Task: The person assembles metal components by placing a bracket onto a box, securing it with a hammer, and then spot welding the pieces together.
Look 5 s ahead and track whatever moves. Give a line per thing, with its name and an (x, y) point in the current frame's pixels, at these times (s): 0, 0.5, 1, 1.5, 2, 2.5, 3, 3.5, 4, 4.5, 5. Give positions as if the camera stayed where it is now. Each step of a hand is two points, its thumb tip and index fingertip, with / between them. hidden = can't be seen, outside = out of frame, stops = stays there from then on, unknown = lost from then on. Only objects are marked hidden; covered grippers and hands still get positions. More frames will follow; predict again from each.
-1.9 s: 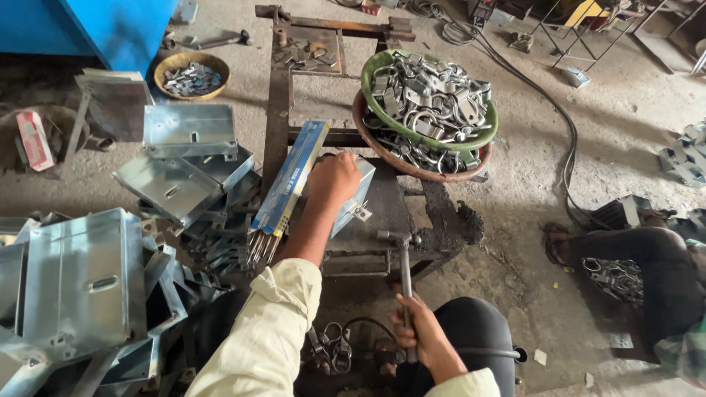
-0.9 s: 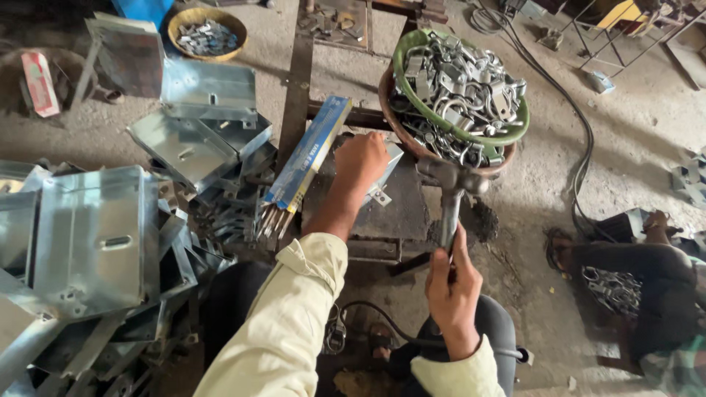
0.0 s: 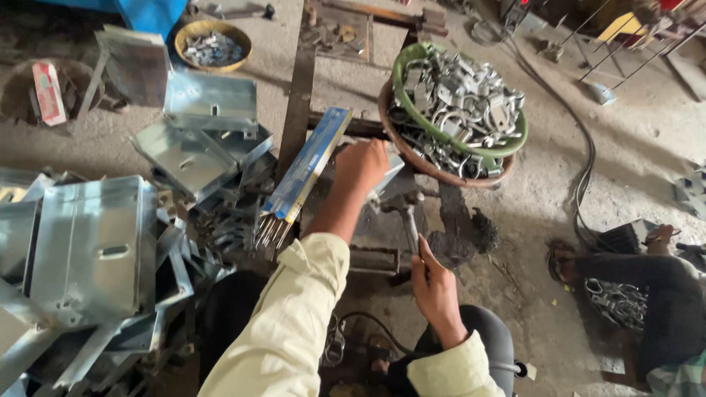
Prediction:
ball-peen hammer: (411, 232) (416, 245) (417, 231) (422, 237) (422, 237) (422, 237) (422, 237) (422, 237) (422, 237) (411, 233) (451, 247)
galvanized metal box: (381, 176) (338, 178) (350, 216) (364, 214) (365, 222) (368, 230) (371, 230) (367, 222) (366, 221) (368, 236) (370, 237)
left hand: (384, 144)/(376, 156) (291, 151)/(307, 160) (297, 194)/(312, 197) (372, 257)/(375, 251) (373, 275)/(368, 276) (358, 200)/(369, 162) (373, 203)/(375, 181) (365, 279)/(372, 255) (357, 268)/(369, 253) (357, 278)/(368, 267) (356, 282)/(373, 267)
right hand: (420, 256)/(426, 233) (405, 257)/(421, 236) (410, 252)/(409, 240) (432, 256)/(433, 242) (379, 277)/(381, 265) (382, 278)/(382, 271) (383, 276)/(382, 270) (389, 271)/(385, 263) (388, 272)/(386, 261) (395, 259)/(412, 253) (430, 294)/(437, 282)

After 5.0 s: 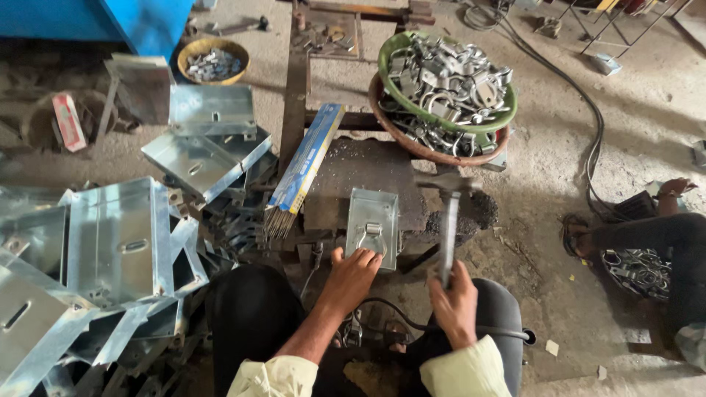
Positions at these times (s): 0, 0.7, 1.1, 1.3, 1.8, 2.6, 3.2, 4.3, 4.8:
ball-peen hammer: (449, 229) (438, 223) (409, 208) stops
galvanized metal box: (373, 228) (366, 229) (353, 218) (369, 261) (381, 324) outside hidden hidden hidden
galvanized metal box: (212, 109) (212, 109) (212, 109) (212, 109) (212, 109) (212, 109) (212, 109) (284, 155) (361, 225)
left hand: (363, 271)/(378, 257) (374, 272)/(376, 258) (348, 248)/(353, 240) (342, 257)/(354, 249) (347, 238)/(353, 235) (318, 228)/(313, 220) (265, 161)/(241, 132) (246, 167)/(256, 159) (359, 272)/(369, 264)
right hand: (433, 277)/(440, 266) (428, 239)/(444, 211) (423, 230)/(426, 212) (392, 280)/(403, 236) (382, 324)/(373, 312) (570, 85)/(572, 69) (370, 266)/(368, 249) (373, 247)/(372, 237) (422, 229)/(428, 216)

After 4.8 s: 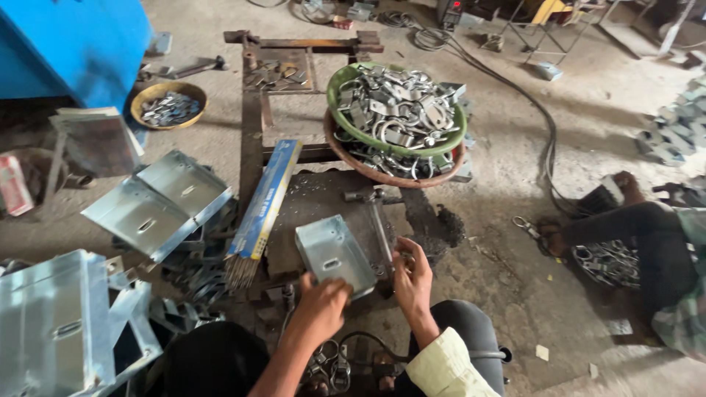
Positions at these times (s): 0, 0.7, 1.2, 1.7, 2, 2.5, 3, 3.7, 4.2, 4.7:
ball-peen hammer: (381, 232) (381, 232) (381, 232) (381, 232) (381, 232) (378, 229) (398, 259) (481, 347) (398, 275) (412, 319)
galvanized metal box: (335, 258) (341, 270) (339, 265) (331, 261) (331, 261) (337, 264) (338, 265) (341, 266) (343, 266) (337, 224)
steel ring latch bracket: hidden (393, 127) (396, 187) (326, 283) (331, 262) (333, 272) (336, 267) (344, 268) (342, 273) hidden
left hand: (339, 308)/(348, 298) (334, 278)/(332, 271) (335, 272)/(330, 255) (308, 266)/(304, 255) (332, 281)/(330, 270) (363, 313)/(345, 287) (352, 309)/(342, 286) (356, 312)/(349, 290) (358, 314)/(351, 298) (343, 198)/(329, 214)
right hand: (397, 253)/(401, 239) (376, 126)/(393, 117) (401, 197)/(404, 168) (340, 306)/(339, 286) (339, 266)/(340, 252) (375, 253)/(390, 246) (405, 295)/(406, 288) (401, 342)/(414, 306) (395, 309)/(406, 271) (405, 343)/(426, 312)

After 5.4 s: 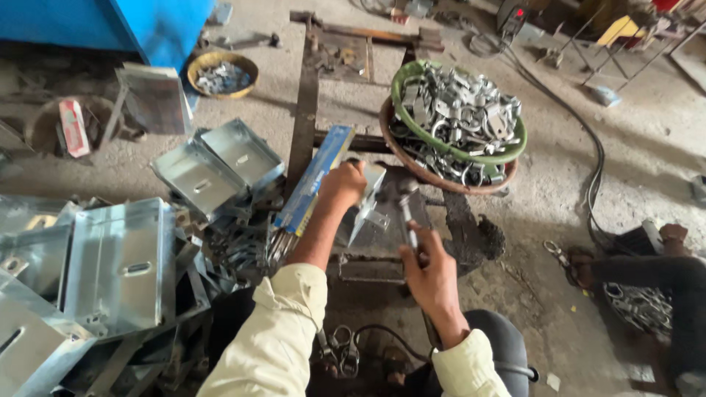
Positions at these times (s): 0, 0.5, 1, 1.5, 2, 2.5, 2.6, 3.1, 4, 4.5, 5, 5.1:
ball-peen hammer: (409, 226) (397, 241) (410, 230) (422, 244) (424, 229) stops
galvanized metal box: (365, 203) (363, 201) (359, 204) (360, 204) (353, 187) (368, 207) (368, 207) (349, 211) (366, 221) stops
red and black welding electrode holder: hidden hidden hidden hidden hidden hidden hidden hidden (421, 263) (398, 250) stops
left hand: (363, 164)/(353, 179) (361, 161)/(351, 176) (357, 160)/(350, 172) (348, 162)/(339, 180) (338, 202)/(345, 194) (346, 239)/(328, 253) (336, 225)/(318, 230) (346, 208)/(348, 201) (363, 210)/(363, 203) stops
right hand: (404, 249)/(413, 226) (394, 259)/(402, 237) (404, 234)/(414, 215) (417, 251)/(425, 233) (435, 242)/(436, 229) (548, 383)/(550, 386) (536, 383)/(538, 386) (529, 387)/(534, 385) (432, 267)/(426, 254) (373, 268)/(410, 250) stops

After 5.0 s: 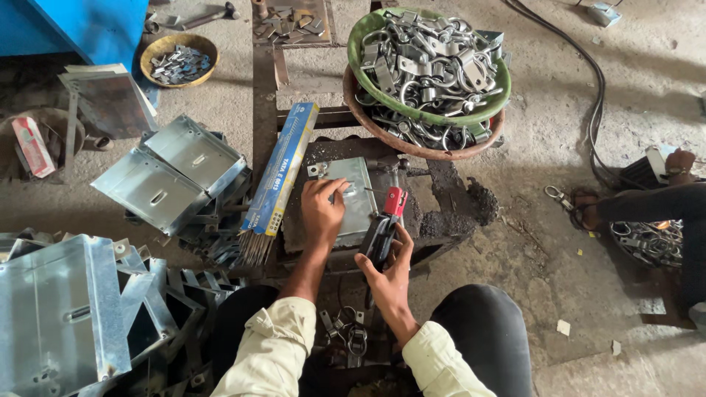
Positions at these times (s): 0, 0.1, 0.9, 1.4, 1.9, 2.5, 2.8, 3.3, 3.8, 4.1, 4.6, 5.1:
galvanized metal box: (349, 200) (349, 200) (349, 200) (349, 200) (349, 200) (349, 200) (349, 200) (349, 200) (356, 200) (347, 200) (313, 201) (332, 243)
steel ring latch bracket: hidden hidden hidden hidden hidden hidden hidden hidden hidden hidden (316, 182) (330, 231)
red and black welding electrode holder: (383, 226) (384, 226) (377, 228) (376, 227) (377, 228) (375, 227) (387, 222) (471, 241) hidden hidden hidden hidden
left hand: (342, 188)/(344, 179) (342, 188)/(344, 179) (343, 188)/(344, 179) (343, 188)/(345, 180) (340, 189)/(343, 181) (339, 188)/(342, 179) (338, 188)/(342, 177) (341, 188)/(341, 180) (390, 235)/(327, 223) (374, 232)/(326, 210) (252, 231)/(311, 224) (281, 280)/(347, 270)
right hand: (357, 256)/(396, 224) (358, 257)/(397, 225) (354, 260)/(392, 225) (354, 259)/(391, 224) (349, 258)/(388, 224) (348, 259)/(385, 222) (358, 254)/(398, 223) (496, 249)/(477, 234) (536, 342)/(525, 348) (563, 342)/(567, 339) (452, 352)/(456, 327) (344, 215)/(347, 150)

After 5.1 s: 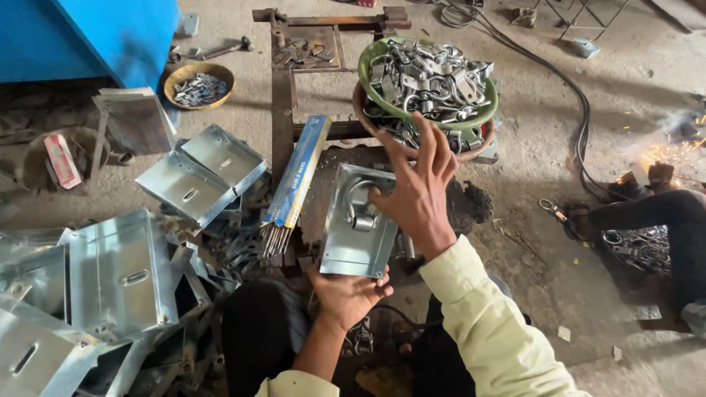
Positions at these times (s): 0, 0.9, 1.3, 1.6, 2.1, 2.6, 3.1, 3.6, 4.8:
galvanized metal box: (361, 222) (362, 199) (360, 190) stops
red and black welding electrode holder: hidden hidden (544, 251) (428, 217) (386, 214) (380, 214) (381, 214) (383, 213) (420, 200)
left hand: (317, 252)/(373, 244) (336, 222)/(321, 179) (328, 228)/(319, 203) (327, 236)/(321, 222) (316, 233)/(311, 224) stops
right hand: (375, 192)/(382, 135) (529, 314)/(504, 317) (569, 257)/(550, 232) (434, 222)/(440, 200) (367, 233)/(399, 206) (362, 236)/(393, 207) (364, 235)/(392, 207) (363, 234)/(393, 206) (411, 212)/(421, 198)

